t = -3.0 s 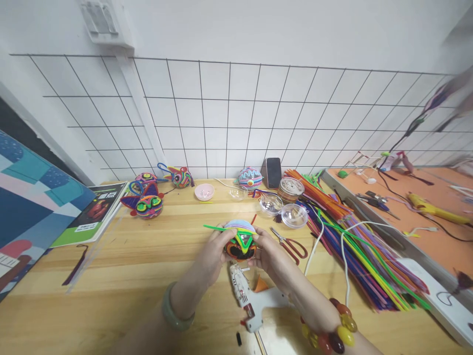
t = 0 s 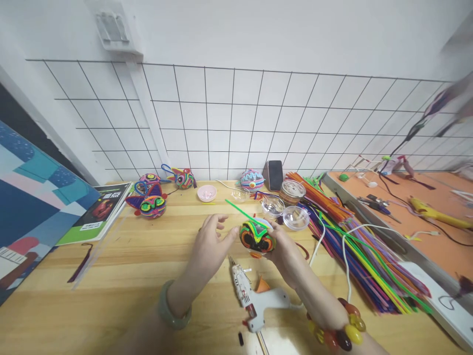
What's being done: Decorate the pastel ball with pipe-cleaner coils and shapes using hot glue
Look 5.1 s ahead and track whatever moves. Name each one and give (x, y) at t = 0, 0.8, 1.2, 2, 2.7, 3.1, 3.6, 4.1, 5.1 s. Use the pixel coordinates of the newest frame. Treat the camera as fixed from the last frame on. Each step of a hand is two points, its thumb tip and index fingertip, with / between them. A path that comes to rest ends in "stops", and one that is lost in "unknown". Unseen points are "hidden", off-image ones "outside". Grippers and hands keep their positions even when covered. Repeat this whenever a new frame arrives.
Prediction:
pastel ball with colorful pipe-cleaner coils: (256, 236) (252, 234) (260, 226) (261, 220) (274, 217) (252, 228) (252, 231) (277, 219) (256, 233)
green pipe cleaner: (249, 218) (244, 220) (261, 209) (264, 199) (279, 200) (253, 210) (253, 212) (282, 199) (254, 215)
left hand: (236, 227)/(230, 219) (245, 242)/(244, 253) (193, 206)/(195, 219) (256, 248)/(255, 262) (137, 192)/(138, 194) (257, 247)/(243, 247) (230, 231)/(228, 248) (164, 194)/(165, 195) (251, 244)/(253, 248)
right hand: (266, 228)/(260, 218) (259, 229)/(261, 215) (272, 221)/(263, 218) (279, 217)/(268, 207) (287, 213)/(278, 207) (265, 224)/(261, 213) (265, 225)/(259, 214) (293, 214)/(279, 211) (267, 227)/(265, 215)

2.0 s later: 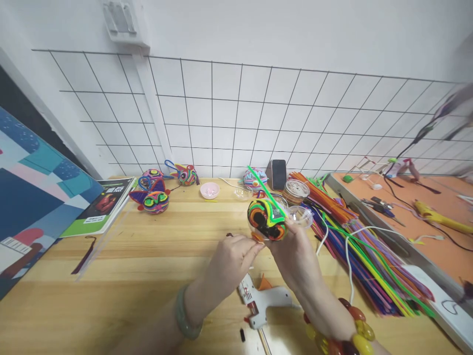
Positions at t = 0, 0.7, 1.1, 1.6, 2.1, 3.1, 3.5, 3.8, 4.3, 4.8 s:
pastel ball with colorful pipe-cleaner coils: (267, 218) (279, 216) (257, 226) (257, 229) (282, 218) (261, 231) (261, 231) (258, 232) (267, 230) (263, 237)
green pipe cleaner: (271, 197) (285, 198) (258, 208) (258, 210) (288, 197) (259, 213) (258, 209) (253, 212) (266, 208) (247, 219)
left hand: (261, 246)/(260, 260) (142, 186)/(144, 189) (263, 245)/(248, 244) (236, 228)/(233, 245) (169, 190)/(170, 190) (256, 242)/(258, 246) (231, 219)/(231, 223) (256, 244)/(258, 247) (196, 199)/(195, 206) (233, 224)/(240, 209)
right hand: (286, 216)/(274, 205) (292, 212)/(283, 206) (270, 223)/(266, 212) (270, 224)/(263, 213) (298, 213)/(285, 210) (273, 226)/(270, 213) (274, 225)/(270, 212) (269, 226)/(265, 214) (280, 224)/(275, 213) (272, 238)/(279, 216)

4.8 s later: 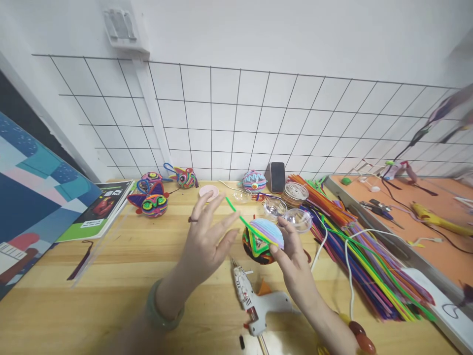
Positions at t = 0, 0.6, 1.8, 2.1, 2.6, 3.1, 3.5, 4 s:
pastel ball with colorful pipe-cleaner coils: (262, 241) (261, 248) (259, 259) (257, 258) (255, 256) (255, 255) (257, 254) (261, 244)
green pipe cleaner: (246, 223) (244, 239) (249, 251) (249, 250) (248, 248) (248, 246) (252, 245) (246, 231)
left hand: (232, 229)/(238, 213) (248, 240)/(242, 242) (253, 251)/(248, 238) (252, 247)/(262, 231) (249, 248)/(257, 232) (251, 246)/(258, 230) (253, 242)/(254, 226) (248, 229)/(241, 216)
right hand: (271, 242)/(278, 219) (272, 247)/(273, 221) (274, 258)/(269, 224) (271, 254)/(267, 222) (274, 249)/(261, 223) (266, 245)/(258, 226) (265, 243)/(257, 225) (267, 241)/(271, 219)

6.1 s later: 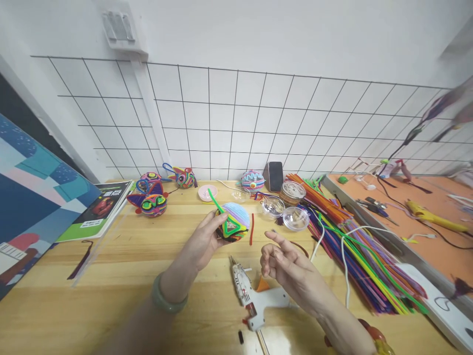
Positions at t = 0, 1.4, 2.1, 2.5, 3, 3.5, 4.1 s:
pastel ball with colorful pipe-cleaner coils: (233, 222) (204, 229) (204, 229) (204, 229) (204, 229) (205, 229) (208, 224)
green pipe cleaner: (223, 212) (210, 221) (210, 221) (210, 221) (210, 221) (211, 224) (215, 216)
left hand: (228, 214)/(233, 212) (258, 248)/(263, 259) (260, 257)/(265, 266) (248, 240)/(247, 257) (242, 232)/(240, 250) (204, 238)/(204, 212) (211, 233)/(207, 213)
right hand: (275, 252)/(266, 236) (256, 251)/(245, 244) (265, 254)/(257, 239) (264, 253)/(252, 241) (260, 257)/(255, 241) (273, 283)/(266, 261) (278, 314)/(254, 291)

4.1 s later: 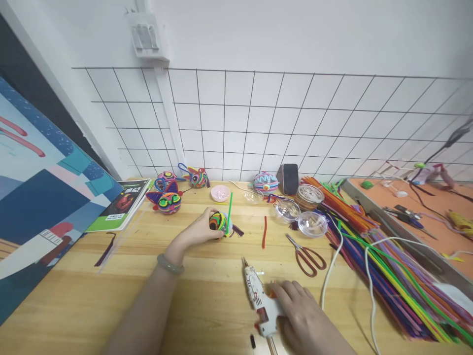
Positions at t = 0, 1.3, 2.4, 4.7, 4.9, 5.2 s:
pastel ball with colorful pipe-cleaner coils: (220, 224) (252, 238) (253, 268) (248, 263) stops
green pipe cleaner: (228, 216) (266, 221) (276, 305) (264, 296) stops
left hand: (224, 233)/(220, 212) (252, 244)/(258, 222) (235, 306)/(261, 250) (237, 289)/(260, 238) stops

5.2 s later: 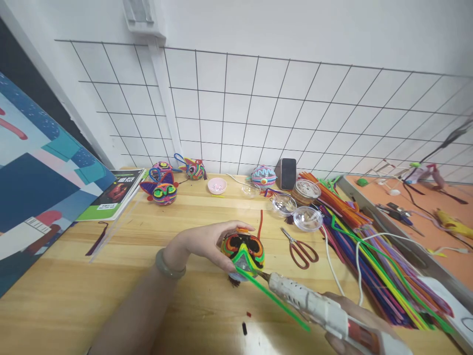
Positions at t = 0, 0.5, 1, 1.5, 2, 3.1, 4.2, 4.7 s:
pastel ball with colorful pipe-cleaner coils: (242, 254) (239, 250) (232, 239) (238, 242) (260, 245) (267, 246) stops
white hot glue gun: hidden hidden (298, 254) (253, 279) (262, 280) stops
green pipe cleaner: (262, 289) (257, 282) (248, 269) (256, 276) (288, 269) (292, 255) (290, 255) (288, 254)
left hand: (230, 281)/(256, 232) (228, 270)/(251, 228) (216, 256)/(242, 215) (221, 262)/(247, 216) (255, 268)/(263, 219) (266, 267)/(268, 217) (276, 262)/(267, 221) (275, 261)/(266, 223)

